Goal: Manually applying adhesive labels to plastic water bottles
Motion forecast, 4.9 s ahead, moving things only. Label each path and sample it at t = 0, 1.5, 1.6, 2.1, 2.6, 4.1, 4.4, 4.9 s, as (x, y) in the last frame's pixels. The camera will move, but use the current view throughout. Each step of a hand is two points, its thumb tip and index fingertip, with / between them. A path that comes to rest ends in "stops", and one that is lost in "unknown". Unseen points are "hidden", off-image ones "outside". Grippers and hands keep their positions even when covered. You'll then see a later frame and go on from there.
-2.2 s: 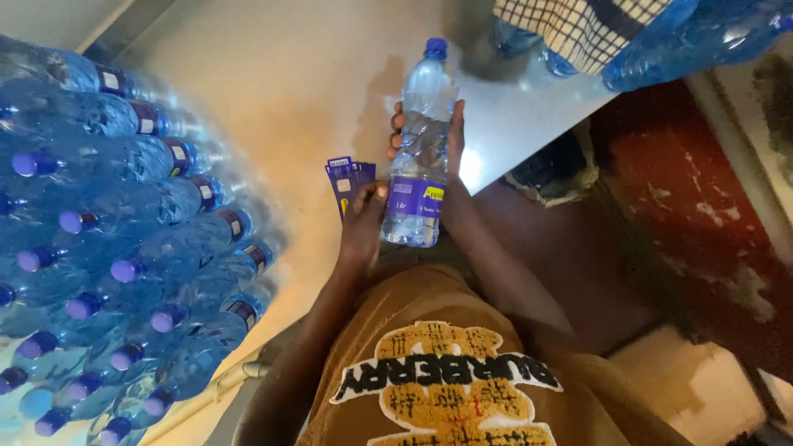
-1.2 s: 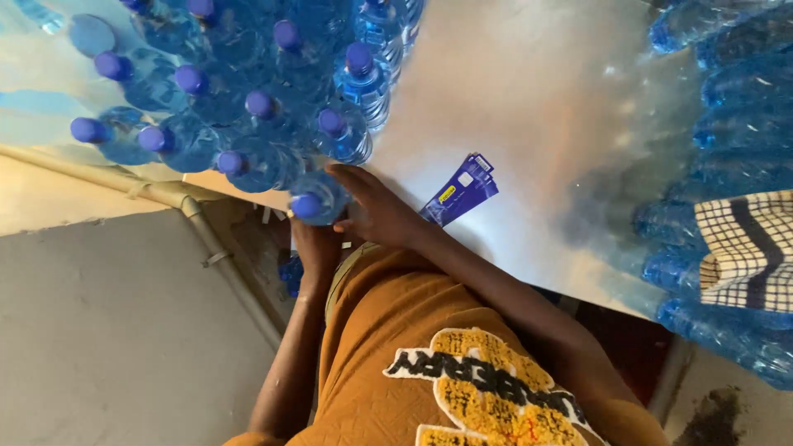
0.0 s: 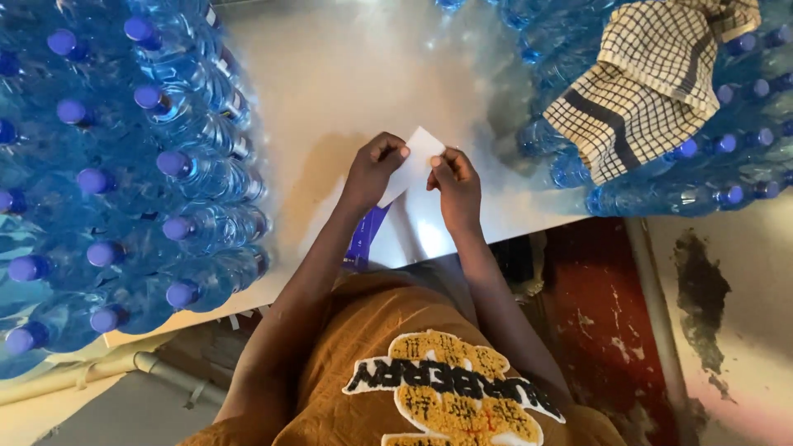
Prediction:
blue-capped plastic water bottle: hidden outside outside outside outside (455, 132) (451, 133) (426, 135)
purple adhesive label: (411, 164) (474, 174) (481, 185) (599, 209) (757, 274) (439, 171) (433, 174) (407, 181)
white backing paper strip: hidden hidden hidden (458, 181) (410, 242) stops
left hand: (405, 150)/(408, 150) (471, 162)/(473, 152) (483, 170)/(488, 166) (438, 163)/(442, 177) (469, 15)/outside (432, 156)/(429, 164) (427, 154)/(426, 164) (390, 175)/(394, 181)
right hand: (436, 158)/(431, 156) (490, 208)/(493, 191) (486, 191)/(486, 179) (644, 238)/(655, 237) (693, 304)/(678, 284) (461, 181)/(473, 173) (451, 183)/(461, 178) (435, 165)/(429, 155)

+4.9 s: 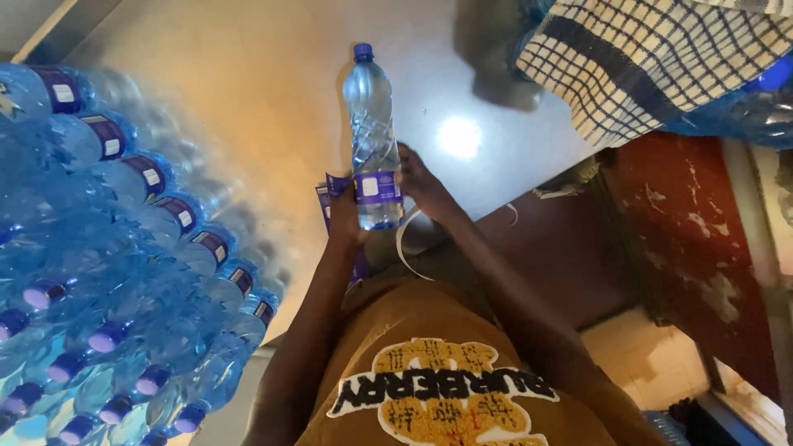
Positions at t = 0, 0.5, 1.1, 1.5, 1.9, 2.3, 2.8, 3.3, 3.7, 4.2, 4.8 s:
blue-capped plastic water bottle: (373, 136) (376, 145) (369, 146) (293, 133) (157, 149) (49, 53) (35, 45) stops
purple adhesive label: (375, 187) (372, 190) (386, 206) (319, 196) (256, 155) (188, 110) (104, 54) stops
purple adhesive label: hidden hidden hidden hidden (289, 266) (313, 249) (299, 247) (343, 217) (379, 261) (433, 284) (295, 319)
left hand: (356, 182)/(365, 182) (352, 174)/(350, 186) (337, 186)/(352, 185) (332, 204)/(319, 181) (210, 133)/(162, 115) (99, 42)/(34, 71) (233, 118)/(213, 113) (357, 160)/(350, 140) (388, 193)/(395, 187) (422, 222)/(424, 217) (277, 176)/(276, 168)
right hand: (395, 174)/(391, 143) (380, 107)/(368, 116) (423, 86)/(330, 104) (316, 106)/(298, 109) (173, 194)/(145, 98) (310, 192)/(304, 181) (318, 198)/(310, 192) (391, 180)/(393, 155) (406, 217)/(401, 215) (440, 236)/(460, 197) (466, 277)/(479, 250)

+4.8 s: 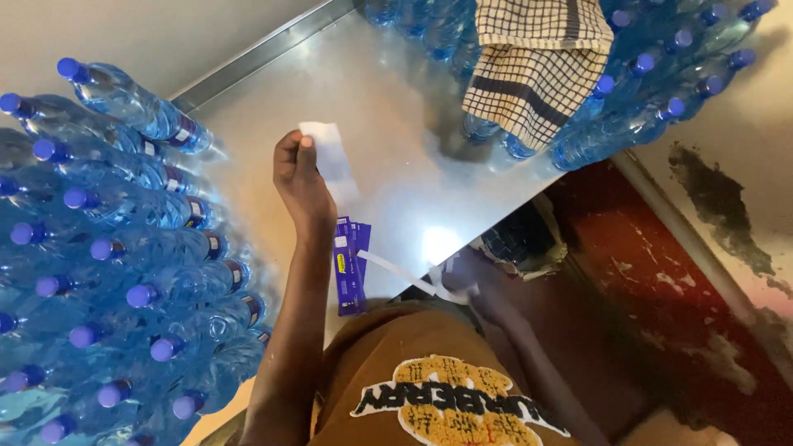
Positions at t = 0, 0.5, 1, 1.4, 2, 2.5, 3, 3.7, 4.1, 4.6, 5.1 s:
blue-capped plastic water bottle: hidden hidden hidden (457, 15) (397, 118) (407, 186) (407, 186) (406, 185) (389, 190) (401, 183) (413, 142)
purple adhesive label: (330, 161) (428, 186) (713, 119) (692, 128) (412, 149) (402, 199) (407, 217) (403, 221) (391, 226) (395, 216) (400, 201)
white backing paper strip: hidden hidden (424, 248) (420, 286) stops
left hand: (311, 143)/(310, 141) (423, 186)/(425, 178) (423, 225)/(424, 232) (475, 37)/outside (416, 126)/(392, 127) (396, 211)/(388, 210) (391, 222)/(370, 219) (392, 206)/(381, 210) (376, 227)/(380, 231) (387, 207)/(375, 214) (432, 209)/(379, 173)
right hand: (455, 280)/(463, 260) (431, 189)/(426, 183) (762, 216)/(746, 212) (644, 206)/(646, 182) (466, 164)/(477, 147) (428, 208)/(436, 193) (434, 216)/(444, 206) (424, 222)/(430, 212) (413, 203)/(406, 198) (410, 165)/(392, 177) (433, 145)/(392, 143)

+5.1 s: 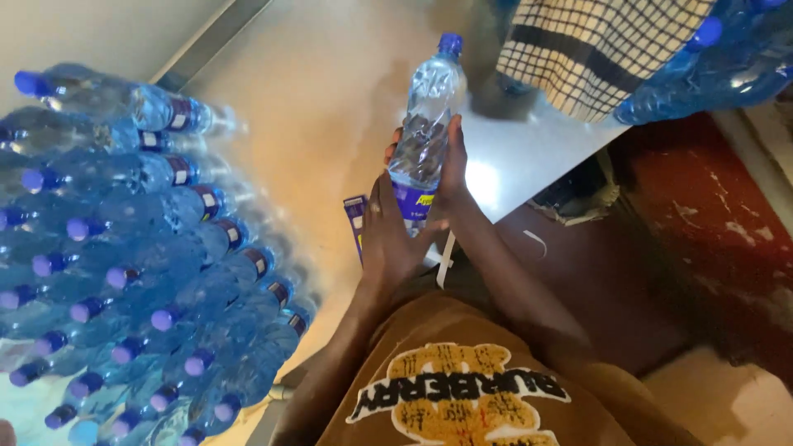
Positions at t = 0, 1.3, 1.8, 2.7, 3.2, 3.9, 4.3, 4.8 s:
blue-capped plastic water bottle: (428, 134) (162, 139) stops
blue-capped plastic water bottle: hidden hidden hidden hidden hidden hidden (503, 64) (441, 128)
purple adhesive label: (415, 202) (213, 145) stops
purple adhesive label: hidden (359, 242) (361, 244) (418, 181) (391, 152) (747, 193) outside (451, 171)
white backing paper strip: hidden hidden hidden hidden hidden (452, 235) (431, 232) (431, 232)
left hand: (450, 220)/(389, 170) (185, 151)/(137, 172) (324, 173)/(322, 168) (396, 175)/(398, 180) (372, 150)/(365, 133) (421, 207)/(431, 217) (528, 98)/(521, 42) (459, 155)/(437, 145)
right hand: (455, 125)/(405, 128) (358, 202)/(366, 204) (363, 201)/(357, 200) (406, 193)/(427, 159) (447, 223)/(452, 193) (785, 223)/(778, 219) (764, 281)/(791, 255) (493, 191)/(510, 165)

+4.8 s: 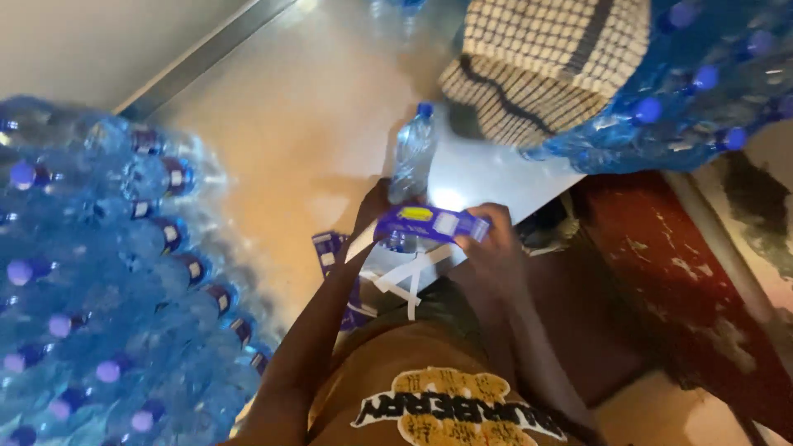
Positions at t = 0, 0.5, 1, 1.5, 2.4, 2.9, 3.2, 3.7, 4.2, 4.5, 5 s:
blue-capped plastic water bottle: (410, 173) (398, 186) (398, 186) (397, 187) (380, 203) (385, 197) (331, 198) (153, 226) stops
purple adhesive label: (419, 221) (391, 233) (395, 236) (394, 233) (379, 237) (385, 263) (339, 260) hidden hidden hidden hidden
purple adhesive label: hidden hidden hidden hidden hidden hidden hidden (324, 292) (332, 281) (311, 312) (351, 273)
left hand: (427, 202)/(407, 188) (375, 235)/(376, 243) (380, 235)/(358, 227) (382, 228)/(373, 227) (358, 233)/(355, 241) (383, 268)/(359, 239) (358, 259)/(305, 217) (207, 219)/(147, 240) (247, 232)/(210, 239) (324, 234)/(338, 228) (352, 245)/(362, 239)
right hand: (458, 242)/(474, 217) (419, 237)/(433, 216) (428, 230)/(442, 216) (418, 226)/(428, 215) (387, 183)/(375, 185) (426, 179)/(367, 180) (344, 207)/(338, 176) (290, 244)/(278, 210) (325, 237)/(323, 232) (336, 250)/(320, 254) (377, 245)/(377, 239)

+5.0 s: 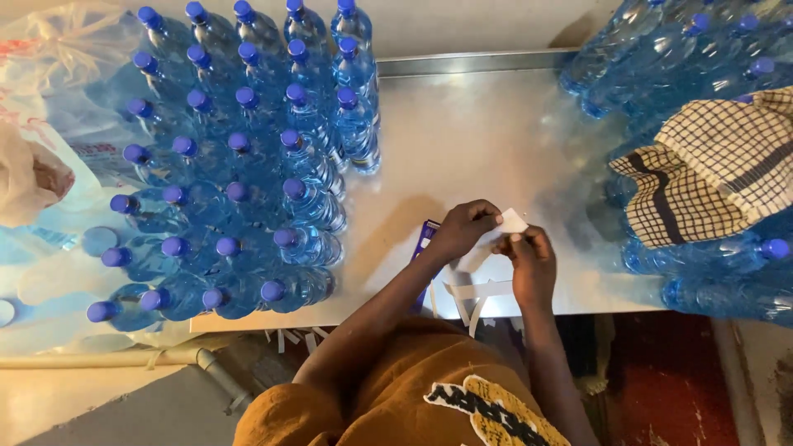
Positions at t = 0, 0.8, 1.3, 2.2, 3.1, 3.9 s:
blue-capped plastic water bottle: hidden hidden (713, 250) (713, 250) (720, 249) (552, 218)
purple adhesive label: (496, 235) (526, 250) (479, 179) (556, 248) outside (701, 363)
left hand: (499, 222)/(506, 224) (515, 251)/(520, 246) (445, 158)/(450, 157) (497, 196)/(504, 202) (665, 292)/(664, 239) (532, 262)/(514, 228)
right hand: (514, 235)/(513, 232) (523, 247)/(528, 237) (518, 342)/(515, 332) (602, 282)/(602, 277) outside (686, 317)/(716, 316)

